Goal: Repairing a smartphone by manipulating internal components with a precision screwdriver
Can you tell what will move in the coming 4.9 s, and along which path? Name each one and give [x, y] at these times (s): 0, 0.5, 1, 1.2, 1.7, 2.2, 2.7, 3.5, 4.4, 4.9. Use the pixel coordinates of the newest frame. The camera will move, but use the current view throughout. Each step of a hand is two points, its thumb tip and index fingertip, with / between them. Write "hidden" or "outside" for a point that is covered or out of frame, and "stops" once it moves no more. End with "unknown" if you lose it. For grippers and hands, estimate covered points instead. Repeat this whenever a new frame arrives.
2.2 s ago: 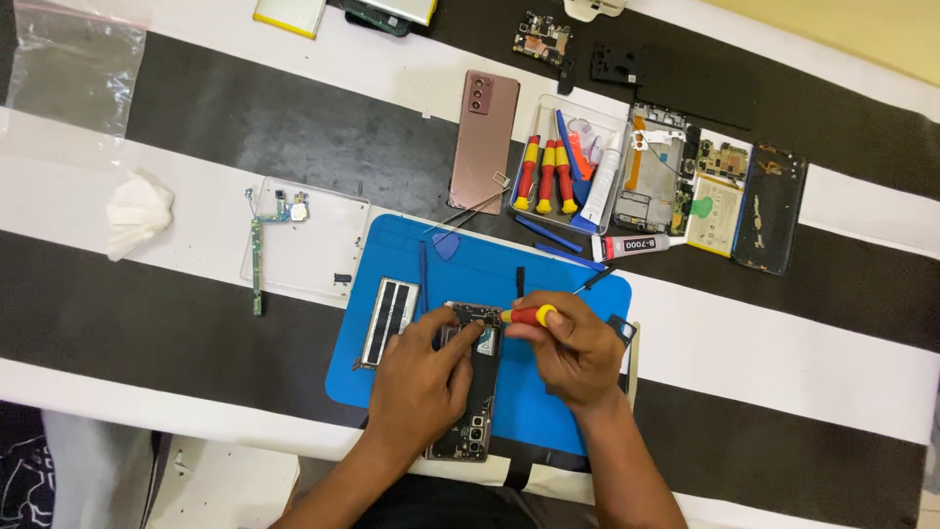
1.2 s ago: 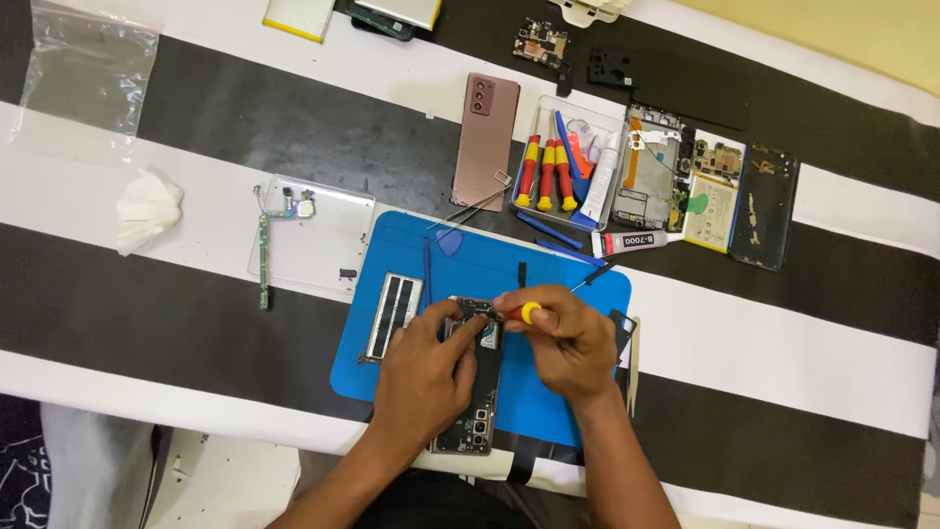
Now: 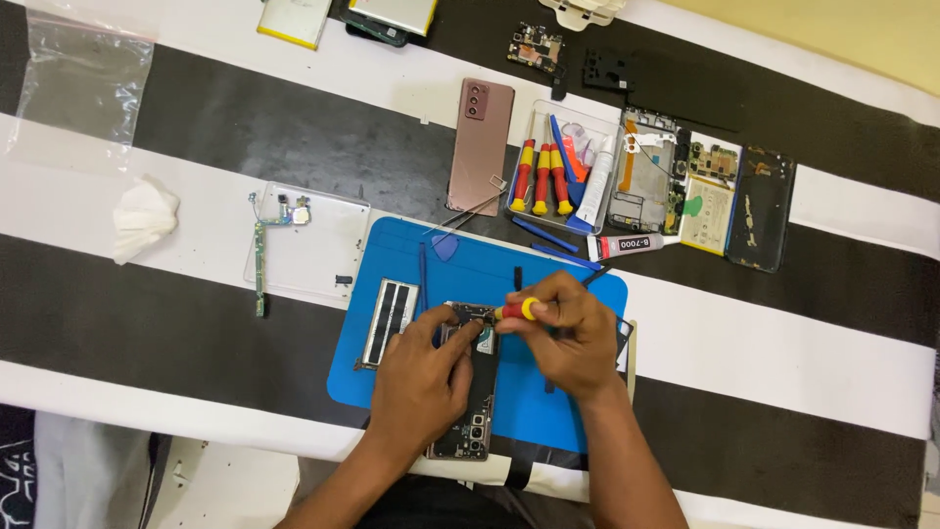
red and yellow precision screwdriver: [513, 310] [540, 276] [555, 272] [562, 270] [563, 268] [563, 269] [563, 266] [554, 276] [565, 262] [576, 266]
left hand: [463, 349]/[479, 318] [464, 352]/[475, 321] [478, 316]/[486, 308] [475, 315]/[488, 309] [457, 320]/[482, 307] [303, 276]/[313, 283] [319, 270]/[324, 270] [498, 358]/[466, 300] [489, 375]/[464, 302] [477, 367]/[471, 304]
right hand: [502, 327]/[530, 310] [547, 287]/[582, 263] [564, 269]/[604, 242] [567, 270]/[608, 243] [567, 268]/[606, 240] [572, 269]/[612, 239] [570, 269]/[611, 237] [557, 283]/[590, 259] [565, 264]/[603, 240] [584, 262]/[625, 236]

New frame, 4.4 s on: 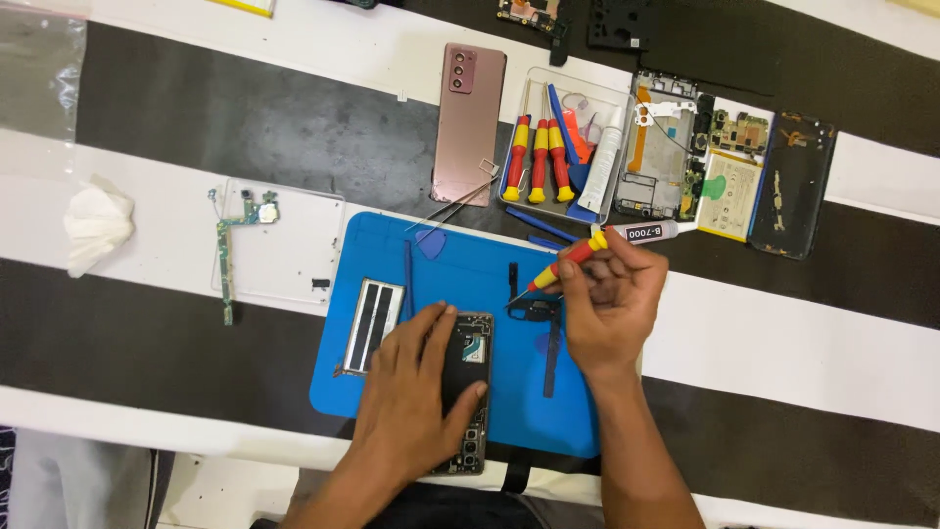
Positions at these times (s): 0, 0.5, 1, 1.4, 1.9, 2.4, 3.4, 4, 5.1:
red and yellow precision screwdriver: [562, 266] [574, 272] [618, 374] [592, 384] [584, 382] [581, 379] stops
left hand: [481, 386]/[452, 308] [468, 378]/[460, 311] [461, 377]/[460, 316] [445, 370]/[459, 321] [451, 366]/[458, 322] [437, 358]/[453, 321] [443, 361]/[452, 316] [448, 367]/[466, 349] [450, 363]/[463, 367]
right hand: [563, 267]/[606, 241] [583, 269]/[631, 238] [627, 372]/[677, 345] [598, 382]/[641, 353] [595, 373]/[628, 347] [592, 373]/[625, 345] [590, 371]/[621, 343] stops

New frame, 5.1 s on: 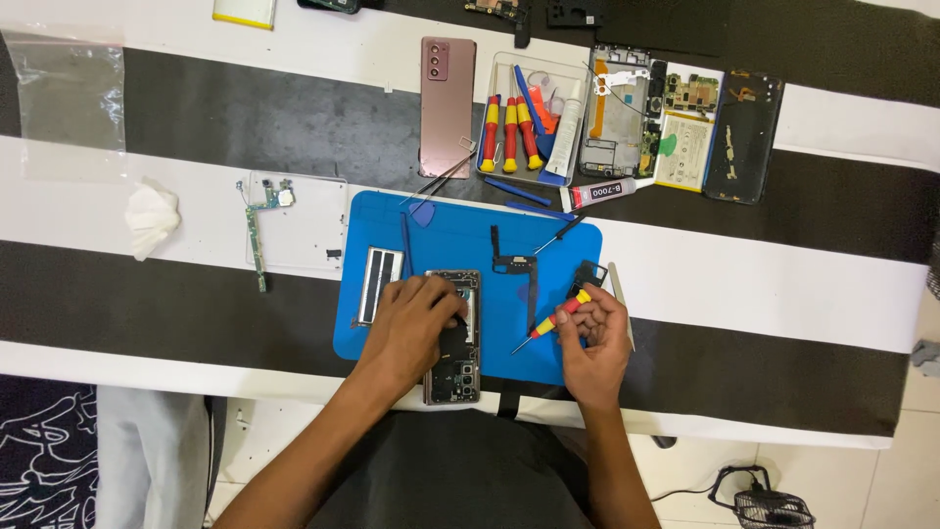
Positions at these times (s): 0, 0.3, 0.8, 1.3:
left hand: [449, 312]/[459, 315] [454, 315]/[462, 315] [451, 323]/[456, 326] [437, 346]/[432, 309]

